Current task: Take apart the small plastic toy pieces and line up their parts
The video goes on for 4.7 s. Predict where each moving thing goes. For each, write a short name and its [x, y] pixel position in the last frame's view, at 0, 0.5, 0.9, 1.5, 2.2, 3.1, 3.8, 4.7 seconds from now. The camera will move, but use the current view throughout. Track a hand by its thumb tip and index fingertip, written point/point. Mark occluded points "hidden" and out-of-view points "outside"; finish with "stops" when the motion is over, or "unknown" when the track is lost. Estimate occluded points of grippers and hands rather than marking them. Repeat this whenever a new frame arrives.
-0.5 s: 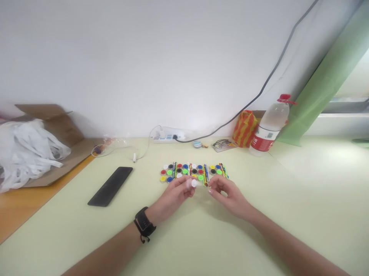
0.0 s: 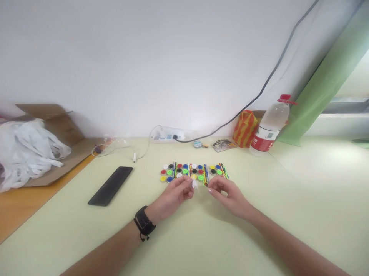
white arrow spinner with round base: [194, 184] [198, 185] [198, 186] [199, 188] [202, 191] [200, 188] [196, 182] [200, 187]
left hand: [193, 179]/[192, 186] [197, 187]/[195, 184] [197, 187]/[198, 184] [198, 187]/[199, 184] [202, 193]/[203, 191] [199, 189]/[200, 182] [193, 183]/[194, 179] [198, 191]/[185, 189]
right hand: [209, 189]/[211, 191] [209, 188]/[211, 192] [212, 192]/[204, 178] [210, 190]/[222, 208] [205, 194]/[205, 195] [209, 185]/[215, 194] [210, 183]/[211, 187] [204, 190]/[204, 196]

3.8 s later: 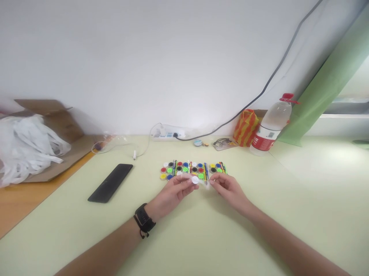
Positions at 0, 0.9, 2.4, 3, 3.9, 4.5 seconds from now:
white arrow spinner with round base: [195, 180] [201, 185] [245, 169] [244, 167] [244, 164] [244, 164]
left hand: [192, 181]/[194, 177] [198, 190]/[184, 187] [200, 190]/[195, 190] [202, 191]/[196, 192] stops
right hand: [210, 181]/[211, 186] [204, 188]/[204, 194] [245, 173]/[250, 176] [231, 169]/[229, 170] [226, 170]/[222, 171] [227, 171]/[222, 171]

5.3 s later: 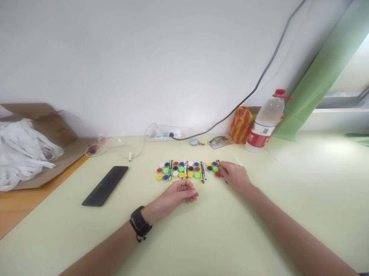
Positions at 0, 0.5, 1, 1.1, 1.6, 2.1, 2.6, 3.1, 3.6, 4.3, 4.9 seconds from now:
red plastic arrow: [221, 168] [221, 168] [220, 168] [220, 168] [221, 167] [227, 157] [224, 169] [210, 184] [204, 185] [201, 180] [196, 187]
red round plastic base: [217, 175] [217, 175] [217, 175] [217, 175] [217, 175] [217, 175] [217, 174] [201, 190] [199, 195] [195, 187] [195, 188]
left hand: [198, 192]/[193, 193] [199, 192]/[193, 193] [198, 192]/[193, 193] [199, 192]/[193, 193] [199, 192]/[193, 193] [198, 192]/[192, 193] [198, 192]/[192, 193] [197, 187]/[201, 187] [201, 195]/[203, 193] [198, 191]/[199, 184] [199, 192]/[201, 185]
right hand: [223, 168]/[220, 171] [224, 171]/[221, 172] [222, 172]/[222, 173] [221, 172]/[221, 174] [221, 171]/[222, 174] [229, 161]/[227, 156] [220, 174]/[220, 177] [205, 191]/[203, 193] [203, 191]/[204, 193] [206, 182]/[202, 184] [202, 193]/[198, 191]

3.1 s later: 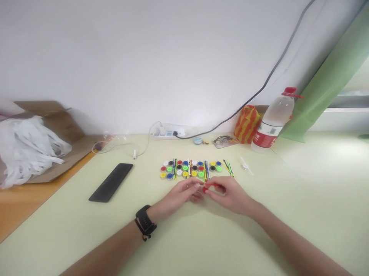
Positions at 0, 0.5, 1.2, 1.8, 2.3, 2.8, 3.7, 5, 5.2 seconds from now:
red plastic arrow: [214, 184] [208, 185] [205, 179] [200, 186] [198, 189] [198, 194] [202, 195] [203, 188] [203, 186]
left hand: [202, 187]/[205, 187] [205, 195]/[208, 193] [203, 190]/[203, 183] [204, 191]/[205, 184] [204, 194]/[206, 189] [203, 197]/[207, 193] [205, 199]/[204, 197] [202, 191]/[198, 186] [202, 192]/[200, 186]
right hand: [209, 191]/[207, 193] [207, 191]/[208, 193] [211, 181]/[206, 183] [206, 192]/[202, 190] [206, 193]/[206, 192] [208, 196]/[210, 198] [210, 193]/[208, 193] [213, 178]/[221, 188] [209, 184]/[214, 189]

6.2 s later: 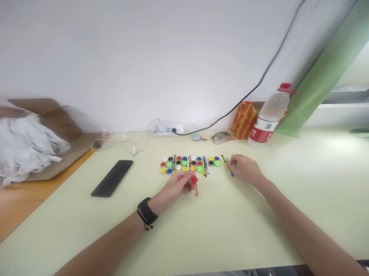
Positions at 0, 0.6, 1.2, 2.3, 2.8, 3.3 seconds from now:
green plastic arrow: [228, 163] [230, 162] [230, 162] [225, 160] [224, 163] [220, 178]
green round plastic base: [217, 163] [217, 163] [217, 163] [217, 163] [218, 164] [211, 182]
left hand: [194, 171]/[195, 185] [195, 173]/[196, 184] [194, 179]/[194, 186] [193, 170]/[193, 184] stops
right hand: [230, 166]/[233, 167] [234, 168]/[235, 172] [234, 165]/[235, 169] [230, 165]/[226, 163] [230, 168]/[227, 166] [229, 180]/[225, 180]

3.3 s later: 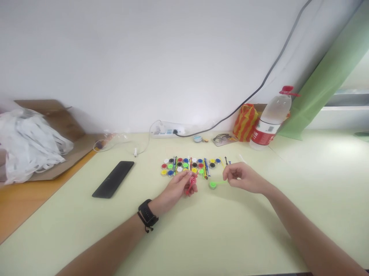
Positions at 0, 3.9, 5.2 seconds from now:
red plastic arrow: [191, 182] [244, 171] [244, 171]
red round plastic base: [192, 181] [242, 172] [242, 172]
green plastic arrow: [222, 182] [296, 142] [200, 197]
green round plastic base: [213, 185] [205, 191] [204, 195]
left hand: [193, 172]/[195, 180] [178, 164]/[176, 158] [210, 200]/[211, 195]
right hand: [231, 183]/[226, 183] [272, 147]/[262, 145] [209, 198]/[212, 198]

